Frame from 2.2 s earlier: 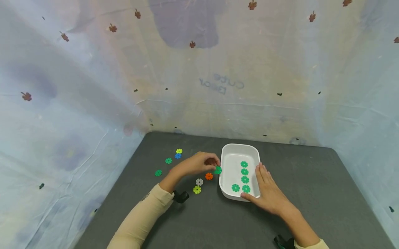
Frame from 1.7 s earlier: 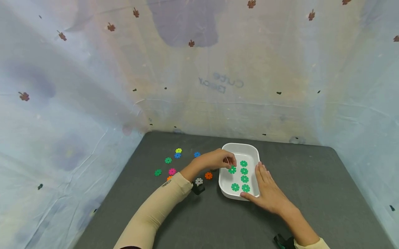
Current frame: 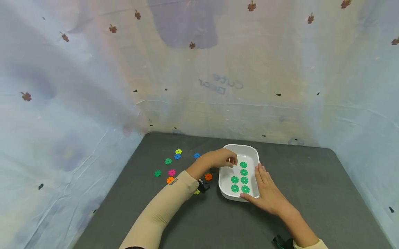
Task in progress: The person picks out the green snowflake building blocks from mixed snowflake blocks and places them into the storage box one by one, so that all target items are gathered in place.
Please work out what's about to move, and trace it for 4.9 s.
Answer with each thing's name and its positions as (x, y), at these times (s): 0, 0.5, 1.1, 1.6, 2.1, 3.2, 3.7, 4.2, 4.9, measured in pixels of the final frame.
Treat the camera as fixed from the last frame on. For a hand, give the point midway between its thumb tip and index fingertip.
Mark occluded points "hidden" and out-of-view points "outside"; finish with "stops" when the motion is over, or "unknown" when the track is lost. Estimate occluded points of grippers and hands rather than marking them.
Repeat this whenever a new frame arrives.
green snowflake block: (168, 161) (168, 161) (168, 161) (169, 161) (168, 162) (189, 160) (206, 159) (222, 160) (234, 165)
left hand: (232, 167) (203, 158) (175, 159) (166, 162) (164, 163) (185, 160) (203, 158) (219, 159) (232, 164)

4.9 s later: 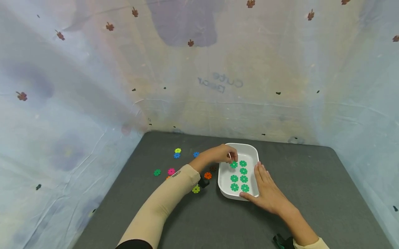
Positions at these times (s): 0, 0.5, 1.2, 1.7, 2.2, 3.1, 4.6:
green snowflake block: (157, 172) (157, 172) (157, 172) (157, 172) (157, 172) (157, 172) (167, 170)
left hand: (232, 163) (233, 167) (234, 165) (229, 159) (203, 159) (161, 169) (164, 169)

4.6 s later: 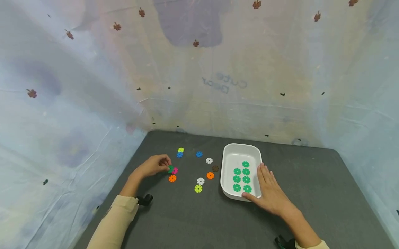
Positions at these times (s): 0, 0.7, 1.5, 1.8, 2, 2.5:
green snowflake block: (170, 169) (209, 158) (235, 157) (237, 158) (238, 160) (237, 163)
left hand: (167, 168) (206, 157) (234, 156) (237, 157) stops

